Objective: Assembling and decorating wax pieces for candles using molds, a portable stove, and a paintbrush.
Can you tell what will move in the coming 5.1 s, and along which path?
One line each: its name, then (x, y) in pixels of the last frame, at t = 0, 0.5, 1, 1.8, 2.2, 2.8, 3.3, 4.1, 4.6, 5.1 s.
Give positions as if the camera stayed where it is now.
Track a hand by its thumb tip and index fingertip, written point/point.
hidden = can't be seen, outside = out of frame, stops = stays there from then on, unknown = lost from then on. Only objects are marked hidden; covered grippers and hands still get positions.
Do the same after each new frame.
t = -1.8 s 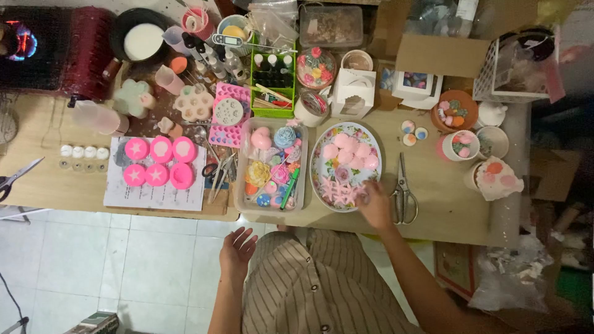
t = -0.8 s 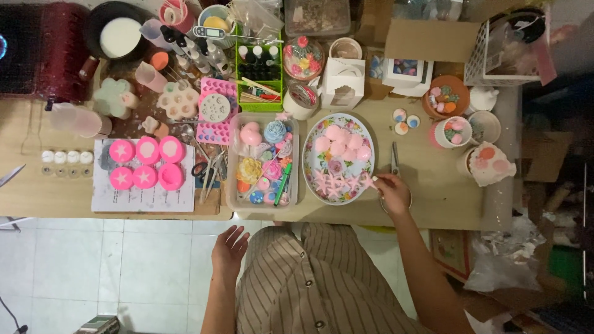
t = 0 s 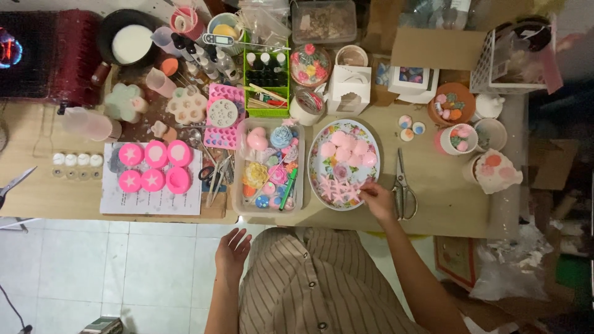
left hand: (227, 236)/(237, 229) (225, 237)/(237, 230) (223, 243)/(233, 235) (227, 241)/(235, 234) (226, 244)/(234, 237) (199, 273)/(208, 266) (96, 250)/(82, 229) outside outside outside
right hand: (360, 192)/(361, 189) (351, 196)/(353, 190) (326, 192)/(329, 177) (334, 191)/(336, 181) (330, 188)/(334, 173) (339, 181)/(341, 174) (123, 222)/(112, 230) (74, 121)/(82, 121) (71, 118)/(81, 127) (72, 115)/(86, 125)

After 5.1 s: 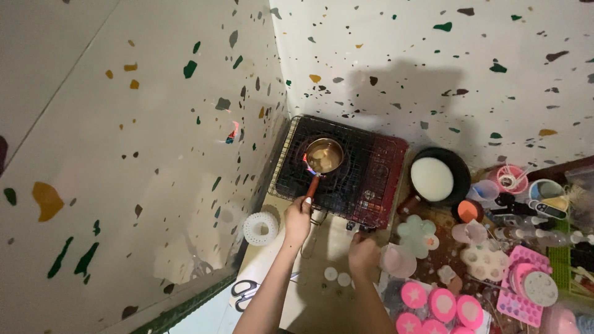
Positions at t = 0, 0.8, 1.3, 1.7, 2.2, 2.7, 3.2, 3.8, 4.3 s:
small brass saucepan with wooden handle: (324, 156) (327, 125) (329, 143) (322, 162) (321, 162) (322, 162) (329, 157) stops
left hand: (308, 200)/(309, 199) (283, 184)/(290, 184) (299, 201)/(298, 194) (304, 207)/(306, 204) (305, 205)/(305, 202) (306, 206)/(305, 204) (285, 228)/(283, 215) (277, 237)/(283, 250) (277, 239)/(288, 246)
right hand: (357, 233)/(362, 244) (356, 233)/(363, 242) (360, 231)/(365, 240) (360, 233)/(364, 243) (357, 234)/(365, 243) (357, 234)/(370, 238) (354, 257)/(359, 253) outside outside

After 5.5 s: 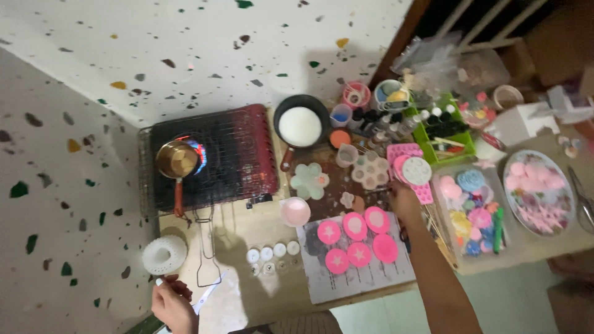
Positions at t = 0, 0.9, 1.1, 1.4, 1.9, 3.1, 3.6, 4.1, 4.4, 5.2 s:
thin dark stirring stick: (379, 190) (330, 221) (315, 230) (257, 235) (151, 175) (157, 171) (165, 163) (160, 178) (158, 183) (158, 174)
left hand: (160, 280)/(177, 280) (222, 273)/(232, 270) (301, 259)/(299, 241) (250, 231)/(259, 228) (187, 220)/(166, 217) (185, 210)/(178, 203) stops
right hand: (389, 194)/(389, 183) (385, 189)/(384, 183) (342, 233)/(341, 226) (290, 228)/(284, 223) (186, 169)/(179, 166) (189, 167)/(186, 162) (191, 156)/(189, 151) (192, 177)/(188, 173) (191, 183)/(185, 179) (187, 171)/(184, 168)

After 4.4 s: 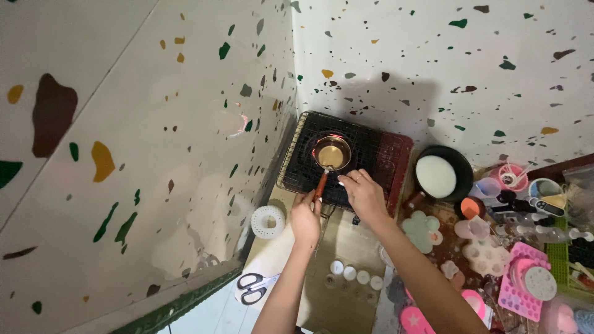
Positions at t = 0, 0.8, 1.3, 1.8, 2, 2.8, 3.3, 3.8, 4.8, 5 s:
thin dark stirring stick: (334, 173) (335, 164) (341, 161) (349, 168) (378, 178) (427, 289) stops
translucent pink plastic measuring cup: (395, 258) (395, 258) (395, 258) (395, 258) (395, 258) (395, 258) (395, 258) (395, 258) (394, 253) (374, 252)
left hand: (317, 200)/(314, 190) (318, 201)/(313, 191) (318, 203)/(313, 191) (319, 205)/(312, 192) (313, 223)/(307, 208) (301, 312)/(300, 323) (284, 323)/(283, 320) (278, 325)/(277, 319) (287, 309)/(293, 303) (282, 310)/(289, 303)
right hand: (344, 184)/(341, 177) (345, 172)/(343, 167) (353, 162)/(350, 155) (358, 180)/(354, 171) (379, 194)/(375, 182) (376, 274)/(381, 258) (357, 230)/(367, 235) (363, 228)/(367, 236) (379, 263)/(397, 256) (359, 263)/(382, 255)

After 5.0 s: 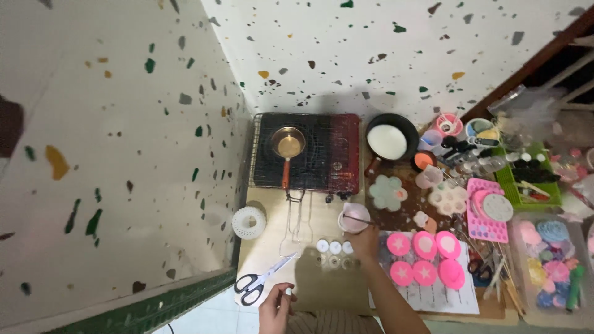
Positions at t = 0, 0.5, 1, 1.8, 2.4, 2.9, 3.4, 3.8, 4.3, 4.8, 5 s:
thin dark stirring stick: (359, 220) (351, 222) (350, 225) (291, 145) (342, 161) (356, 223) stops
round pink silicone shell mold: (447, 245) (447, 245) (447, 245) (447, 245) (447, 245) (447, 245) (447, 245) (449, 242) (528, 270) outside outside
pale pink wax shell: (447, 244) (447, 244) (447, 244) (447, 244) (447, 244) (447, 244) (447, 244) (450, 241) (527, 268) outside outside
left hand: (285, 294)/(290, 286) (293, 285)/(298, 278) (294, 286)/(299, 281) (272, 303)/(279, 298) (297, 293)/(300, 287) (318, 272)/(334, 278) (360, 251)/(368, 256) (415, 283)/(414, 278) (501, 261)/(497, 260) (581, 282)/(575, 268) (591, 280)/(586, 267)
right hand: (346, 234)/(364, 221) (358, 230)/(366, 219) (369, 224)/(370, 219) (311, 138)/(311, 136) (367, 167)/(363, 164) (352, 266)/(356, 254) (453, 274)/(468, 267) (438, 252)/(461, 242) (521, 292)/(556, 270) (593, 291)/(570, 272) outside/(589, 276)

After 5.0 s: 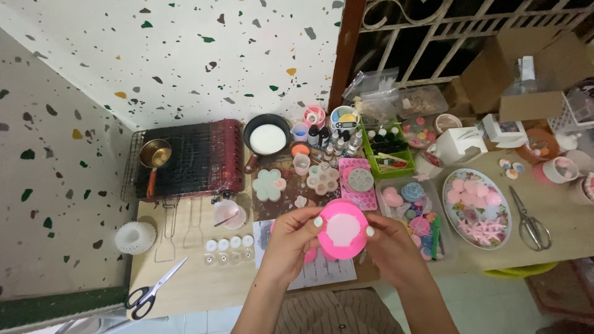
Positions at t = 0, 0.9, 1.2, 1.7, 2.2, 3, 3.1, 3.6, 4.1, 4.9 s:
pale pink wax shell: (343, 229) (354, 230) (353, 232) (352, 223) (349, 223) (345, 229) (345, 229) (344, 233) (348, 237) (358, 250)
left hand: (319, 219)/(327, 210) (341, 253)/(335, 203) (336, 255)/(334, 201) (332, 232)/(344, 222) (322, 217)/(336, 220) (319, 215)/(337, 221) (318, 219)/(333, 223) (322, 217)/(334, 224) (331, 221)/(339, 227) (328, 218)/(339, 221)
right hand: (366, 229)/(351, 218) (376, 215)/(365, 212) (376, 215)/(357, 216) (378, 215)/(362, 211) (366, 231)/(377, 204) (369, 236)/(382, 215) (365, 240)/(383, 210) (353, 244)/(348, 212) (356, 251)/(347, 221) (366, 257)/(369, 257)

